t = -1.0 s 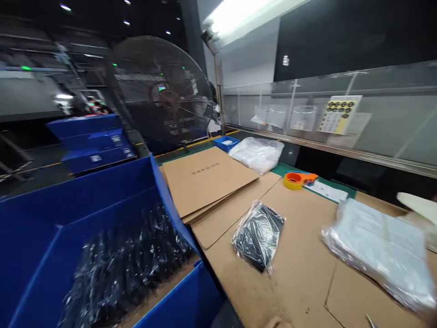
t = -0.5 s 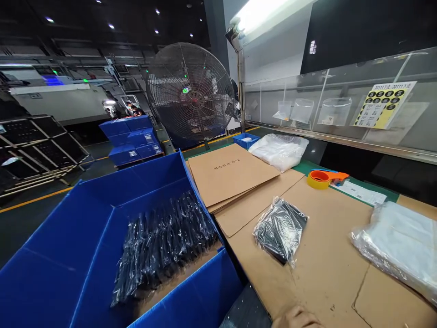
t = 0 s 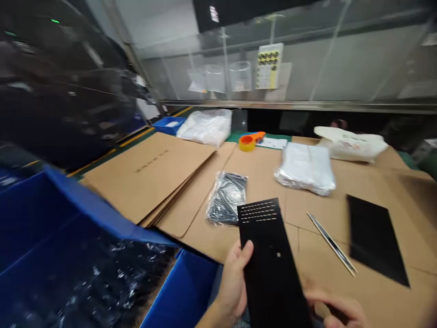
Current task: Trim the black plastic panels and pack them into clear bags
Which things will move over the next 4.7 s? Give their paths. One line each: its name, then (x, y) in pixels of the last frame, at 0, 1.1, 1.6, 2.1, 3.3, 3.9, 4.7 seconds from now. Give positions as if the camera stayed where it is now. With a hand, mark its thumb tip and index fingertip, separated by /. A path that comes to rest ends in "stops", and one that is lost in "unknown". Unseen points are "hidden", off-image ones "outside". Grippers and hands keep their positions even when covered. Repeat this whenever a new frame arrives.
black slotted plastic panel: (272, 264) (276, 316) (274, 317) (273, 316) (265, 279) (295, 269) (313, 267)
white utility knife: (333, 244) (313, 293) hidden hidden (318, 242) (312, 244) (312, 244)
left hand: (256, 242)/(262, 238) (265, 295)/outside (260, 296)/outside (261, 294)/outside (242, 254)/(236, 239) (256, 270)/(266, 256) (252, 239)/(269, 237)

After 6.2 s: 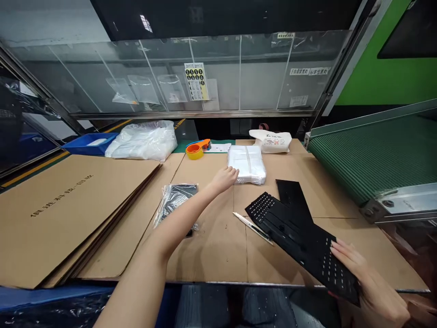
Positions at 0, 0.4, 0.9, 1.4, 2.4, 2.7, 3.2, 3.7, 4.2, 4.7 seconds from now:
black slotted plastic panel: (300, 241) (308, 232) (295, 195) (281, 188) (260, 183) (258, 183) (255, 183) (253, 221) (256, 221) hidden
clear plastic bag: hidden hidden hidden hidden (241, 164) (239, 165) (236, 167) (236, 192) (236, 195) (239, 199)
left hand: (234, 177)/(237, 175) (241, 173)/(238, 171) (242, 176)/(239, 174) (243, 169)/(239, 168) (243, 166)/(240, 168) (242, 164)/(240, 166) (233, 155)/(232, 157) (233, 182)/(234, 186) (251, 203)/(255, 191) (255, 215)/(259, 206)
right hand: (341, 269)/(330, 250) (343, 250)/(330, 240) (303, 219)/(304, 220) (287, 209)/(287, 208) (266, 201)/(266, 206) (264, 201)/(264, 206) (264, 203)/(263, 205) (269, 242)/(268, 238) (261, 245)/(265, 242) unknown

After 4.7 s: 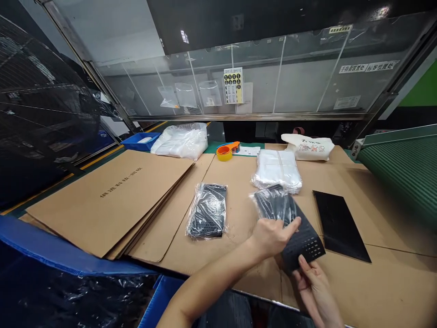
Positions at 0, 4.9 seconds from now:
clear plastic bag: (274, 206) (242, 213)

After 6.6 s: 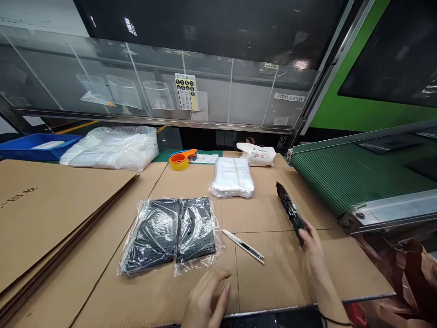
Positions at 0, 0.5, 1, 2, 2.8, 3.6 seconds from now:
black slotted plastic panel: (292, 213) (257, 244) (235, 270) (236, 270) (229, 267) (257, 241)
left hand: (227, 289)/(232, 277) (255, 285)/(257, 255) (177, 267)/(203, 257) (188, 274)/(182, 259) (171, 254)/(176, 236) (196, 220)/(195, 201)
right hand: (298, 229)/(296, 218) (277, 305)/(258, 266) unknown

